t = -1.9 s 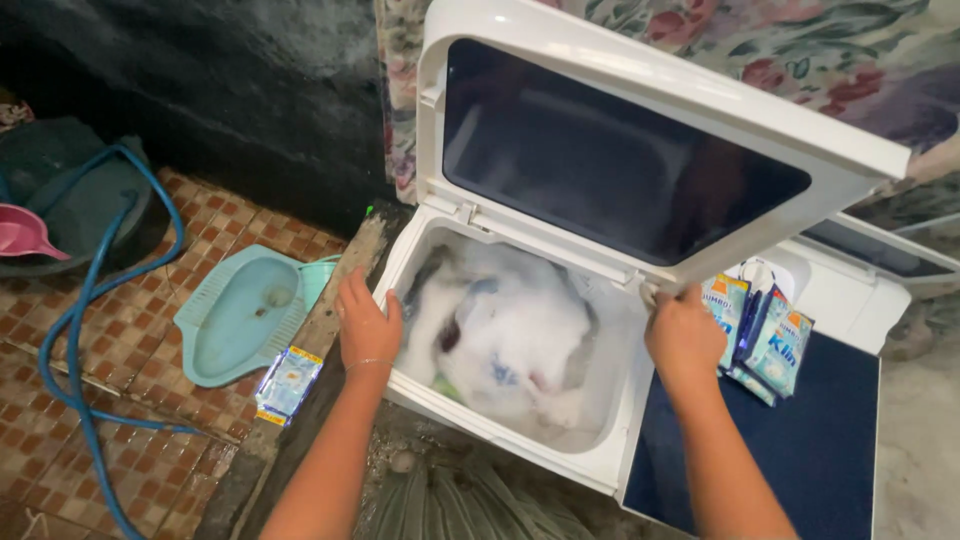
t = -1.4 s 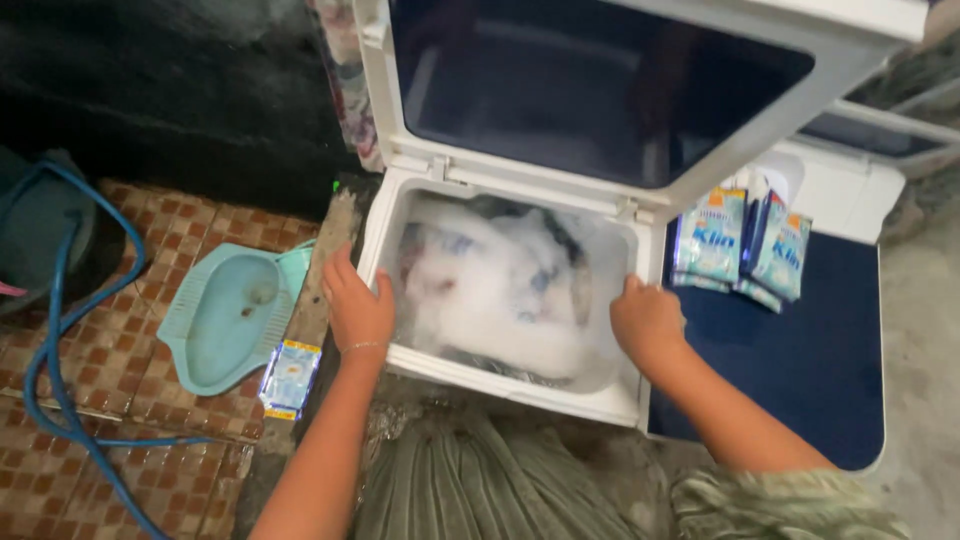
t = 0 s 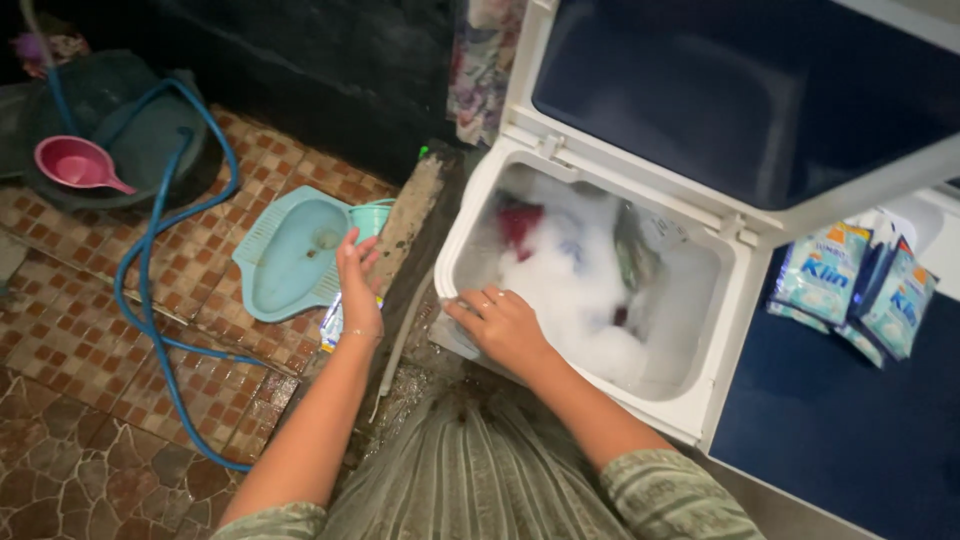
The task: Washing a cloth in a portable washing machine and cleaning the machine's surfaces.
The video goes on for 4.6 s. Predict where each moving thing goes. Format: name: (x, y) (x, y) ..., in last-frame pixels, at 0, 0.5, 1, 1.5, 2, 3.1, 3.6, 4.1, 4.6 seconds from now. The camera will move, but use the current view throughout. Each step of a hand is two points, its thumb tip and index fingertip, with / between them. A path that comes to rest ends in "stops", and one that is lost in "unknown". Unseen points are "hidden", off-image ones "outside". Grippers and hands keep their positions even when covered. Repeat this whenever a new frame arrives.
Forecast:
gray-beige cleaning cloth: hidden (508, 149) (530, 155) (550, 160) (569, 165) (643, 187) (609, 218) (527, 83) (548, 110)
left hand: (348, 248)/(355, 231) (307, 292)/(308, 275) (298, 300)/(297, 285) (286, 301)/(285, 285) (301, 291)/(301, 275) (338, 301)/(344, 286) (459, 227)/(435, 196) (479, 228)/(460, 193) (477, 227)/(459, 194)
right hand: (466, 324)/(448, 303) (509, 160)/(508, 134) (513, 162)/(502, 132) (541, 174)/(532, 145) (592, 196)/(575, 170) (643, 218)/(647, 210) (629, 222)/(621, 203) (536, 110)/(529, 72) (558, 133)/(557, 114)

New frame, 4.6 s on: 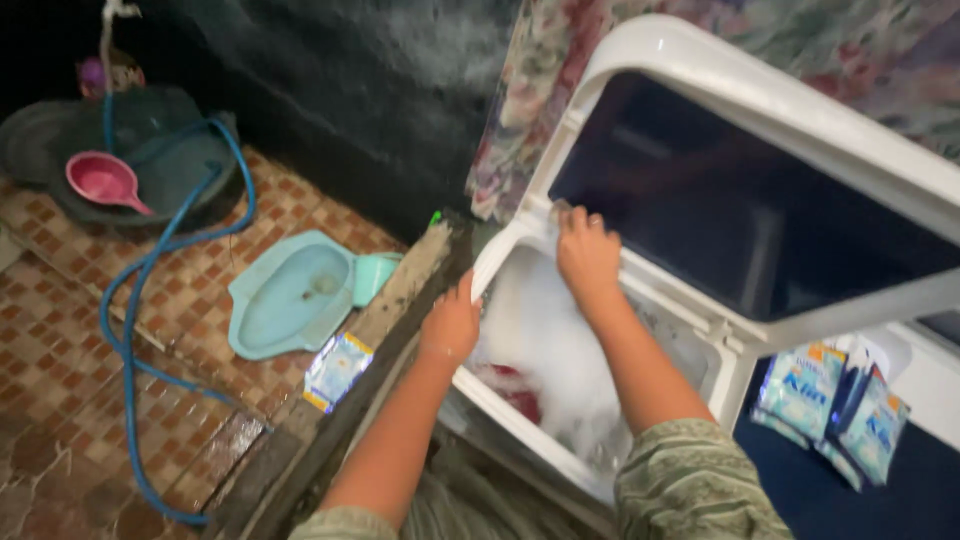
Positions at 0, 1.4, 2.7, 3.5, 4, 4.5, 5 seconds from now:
gray-beige cleaning cloth: (561, 212) (900, 258) (853, 217) (577, 210) (649, 265) (924, 265) (817, 304)
right hand: (568, 233)/(569, 217) (831, 259)/(892, 236) (807, 156)/(891, 198) (540, 235)/(540, 194) (628, 286)/(612, 256) (881, 301)/(921, 261) (753, 312)/(826, 294)

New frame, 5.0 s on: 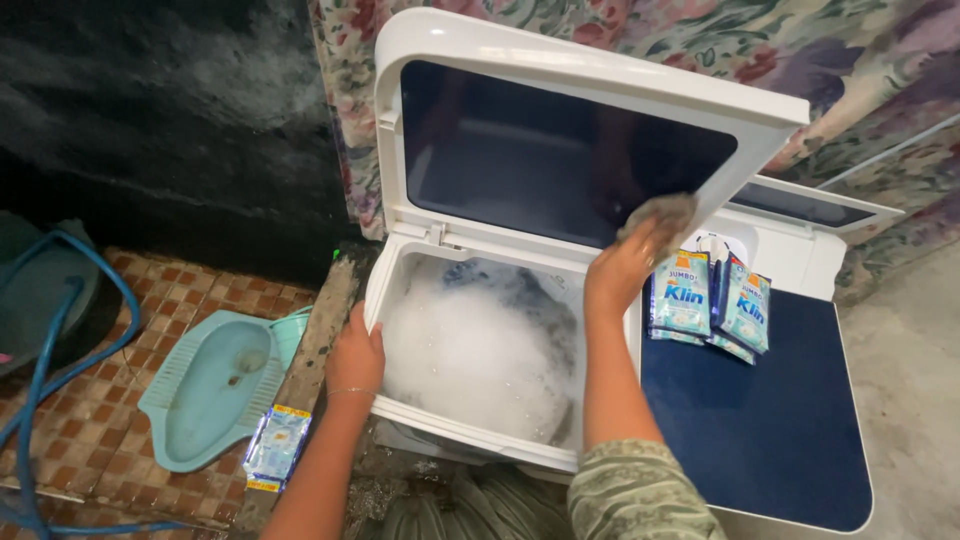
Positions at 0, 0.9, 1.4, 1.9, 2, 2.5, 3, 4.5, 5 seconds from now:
gray-beige cleaning cloth: (660, 220) (519, 232) (384, 250) (774, 416) (822, 446) (804, 461) (741, 454) (636, 471) (578, 476)
left hand: (378, 327)/(359, 303) (376, 326)/(355, 302) (376, 324)/(358, 301) (380, 333)/(361, 309) (383, 331)/(362, 307) (373, 337)/(344, 337) stops
right hand: (619, 246)/(662, 211) (498, 254)/(509, 239) (401, 248)/(395, 230) (801, 411)/(778, 369) (849, 449)/(827, 407) (821, 461)/(813, 427) (723, 500)/(703, 452) (605, 520)/(587, 482) (565, 512)/(529, 483)

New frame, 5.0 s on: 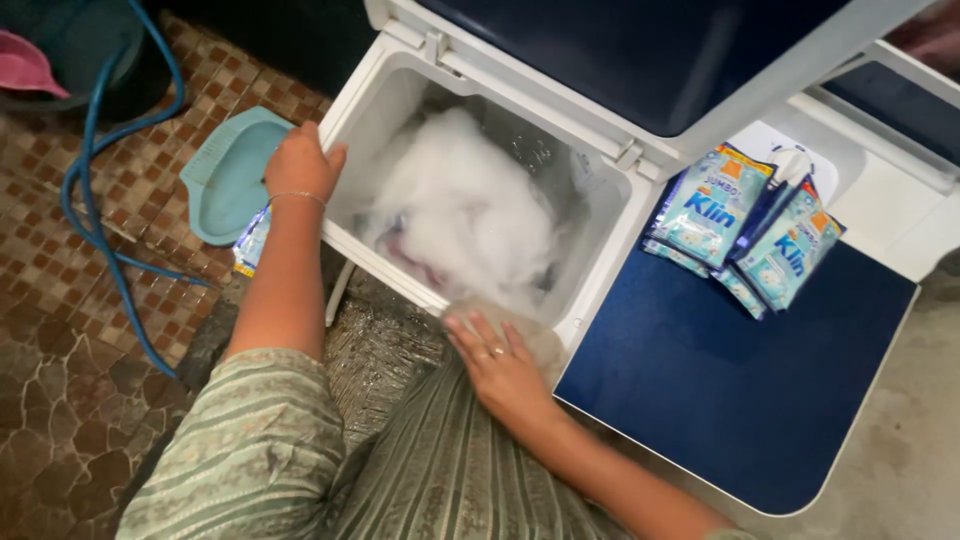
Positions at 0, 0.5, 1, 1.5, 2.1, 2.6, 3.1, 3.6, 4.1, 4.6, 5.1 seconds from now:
gray-beige cleaning cloth: (507, 341) (634, 378) (648, 349) (638, 320) (853, 323) (876, 300) (856, 307) (852, 307) (736, 398) (628, 359) (689, 409)
left hand: (344, 150)/(313, 139) (348, 148)/(320, 140) (346, 147)/(315, 139) (344, 147)/(312, 141) (348, 151)/(314, 145) (349, 157)/(315, 153) (354, 147)/(323, 141) (357, 147)/(326, 141) (441, 203)/(435, 169) (579, 305)/(598, 313) (652, 360)/(643, 334)
right hand: (482, 367)/(454, 331) (657, 349)/(651, 323) (596, 394)/(620, 332) (604, 342)/(615, 292) (816, 315)/(864, 284) (828, 283)/(883, 252) (817, 303)/(862, 273) (823, 305)/(904, 279) (781, 397)/(768, 380) (723, 416)/(706, 416) (838, 460)/(797, 450)

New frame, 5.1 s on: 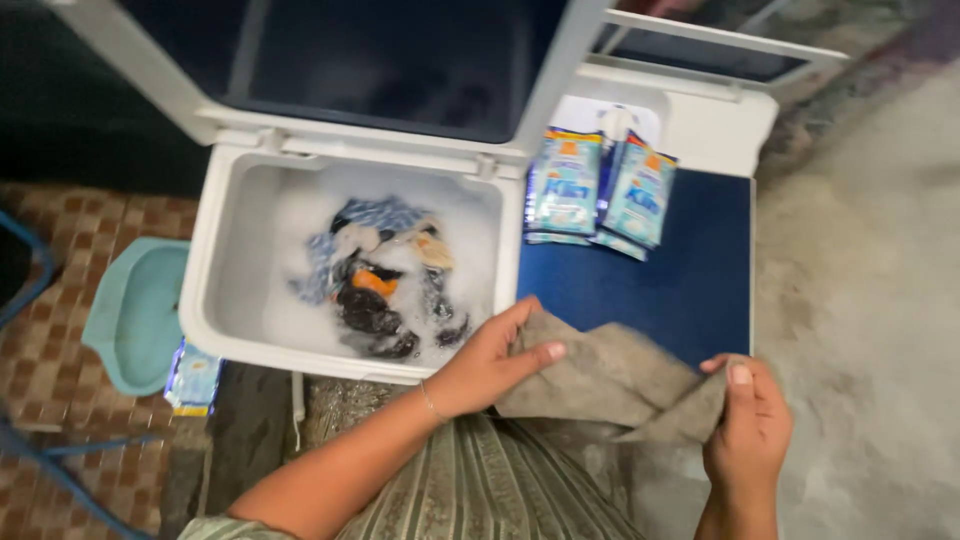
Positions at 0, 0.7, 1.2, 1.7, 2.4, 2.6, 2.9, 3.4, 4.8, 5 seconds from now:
gray-beige cleaning cloth: (612, 380) (602, 341) (603, 382) (720, 355) (645, 384) (628, 377) (638, 363) (624, 357) (625, 357) (650, 350)
left hand: (559, 354)/(550, 330) (594, 427)/(603, 353) (584, 403)/(582, 392) (661, 279)/(648, 281) (564, 444)/(574, 423) (545, 445)/(550, 422) (584, 343)/(578, 316) (610, 293)/(602, 287) (611, 287)/(606, 280) (617, 289)/(615, 277)
right hand: (741, 372)/(712, 375) (699, 383)/(680, 377) (677, 410)/(668, 410) (845, 375)/(810, 303) (695, 470)/(700, 435) (663, 459)/(675, 408) (704, 402)/(712, 379) (690, 355)/(696, 351) (697, 350)/(708, 347) (736, 356)/(748, 341)

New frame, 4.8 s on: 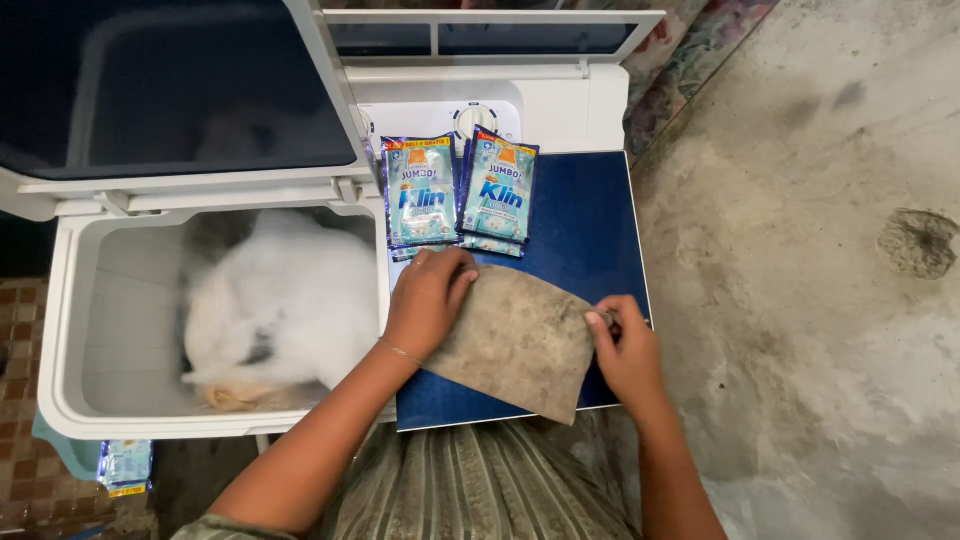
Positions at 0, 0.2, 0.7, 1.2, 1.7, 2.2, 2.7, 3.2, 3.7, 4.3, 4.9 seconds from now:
gray-beige cleaning cloth: (511, 339) (521, 327) (519, 325) (509, 323) (514, 317) (509, 316) (510, 316) (522, 322) (499, 342) (499, 334) (512, 332)
left hand: (472, 273)/(466, 267) (468, 273)/(465, 262) (437, 357)/(452, 353) (442, 368)/(444, 358) (449, 300)/(445, 290) (444, 297)/(435, 271) (448, 295)/(429, 272) (490, 307)/(468, 287) (492, 307)/(471, 304) (494, 315)/(496, 295) (481, 358)/(478, 324)
right hand: (589, 317)/(601, 312) (611, 316)/(621, 299) (608, 375)/(606, 365) (592, 369)/(593, 363) (569, 307)/(579, 300) (567, 300)/(577, 300) (556, 311)/(586, 296) (533, 310)/(551, 282) (513, 319)/(505, 314) (513, 325)/(494, 303) (539, 330)/(519, 321)

